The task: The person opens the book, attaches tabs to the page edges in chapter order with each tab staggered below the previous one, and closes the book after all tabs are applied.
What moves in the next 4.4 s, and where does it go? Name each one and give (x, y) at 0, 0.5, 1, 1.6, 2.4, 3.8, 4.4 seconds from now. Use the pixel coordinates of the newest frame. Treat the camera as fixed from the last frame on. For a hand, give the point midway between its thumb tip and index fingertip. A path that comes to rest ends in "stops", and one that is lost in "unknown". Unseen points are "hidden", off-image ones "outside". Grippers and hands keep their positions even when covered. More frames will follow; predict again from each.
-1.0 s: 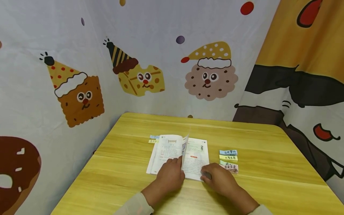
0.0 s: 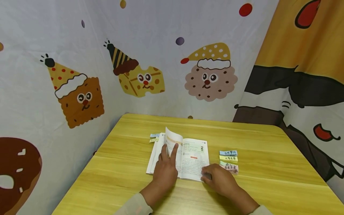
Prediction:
left hand: (176, 155) (180, 165) (185, 172) stops
right hand: (203, 177) (203, 177) (203, 177) (223, 160) (228, 167) (229, 164) (229, 167)

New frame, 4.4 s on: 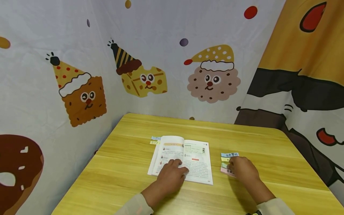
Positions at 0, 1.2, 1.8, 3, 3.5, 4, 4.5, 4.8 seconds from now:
green index tab with writing: (228, 166) (228, 166) (228, 165) hidden (227, 166) (229, 162) (225, 158) (218, 154)

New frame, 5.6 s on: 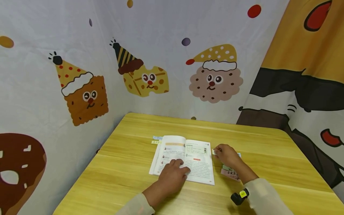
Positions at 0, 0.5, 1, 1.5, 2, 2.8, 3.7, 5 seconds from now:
right hand: (216, 152) (213, 151) (213, 153) (212, 154) (212, 155) (211, 155) (210, 157) (220, 186)

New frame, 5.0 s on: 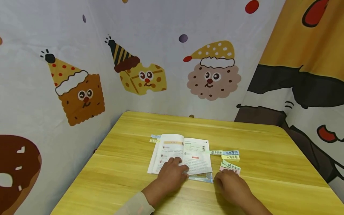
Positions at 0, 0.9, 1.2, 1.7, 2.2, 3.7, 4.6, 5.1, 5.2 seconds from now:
green index tab with writing: (216, 152) (213, 142) (193, 142) (153, 141) (153, 145) stops
left hand: (189, 174) (188, 168) (183, 156) (177, 154) (186, 173) (186, 165) (178, 154) (181, 165) (183, 170)
right hand: (218, 184) (204, 173) (203, 173) (202, 175) (202, 177) (203, 174) (203, 178) stops

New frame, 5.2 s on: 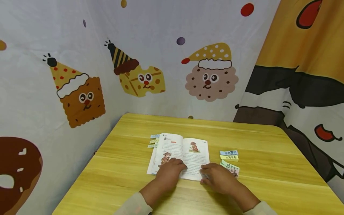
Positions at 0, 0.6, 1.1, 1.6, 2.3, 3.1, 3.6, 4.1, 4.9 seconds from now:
left hand: (182, 170) (189, 176) (188, 176) (187, 174) (188, 171) (178, 153) (176, 155) (184, 171) (188, 175)

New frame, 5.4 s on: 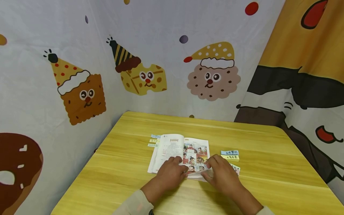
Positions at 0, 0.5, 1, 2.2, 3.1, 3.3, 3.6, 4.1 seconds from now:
left hand: (188, 173) (188, 173) (187, 166) (180, 157) (185, 171) (187, 171) (188, 173) (188, 174)
right hand: (207, 173) (203, 175) (200, 170) (200, 173) (201, 176) (201, 176) (202, 178) (206, 182)

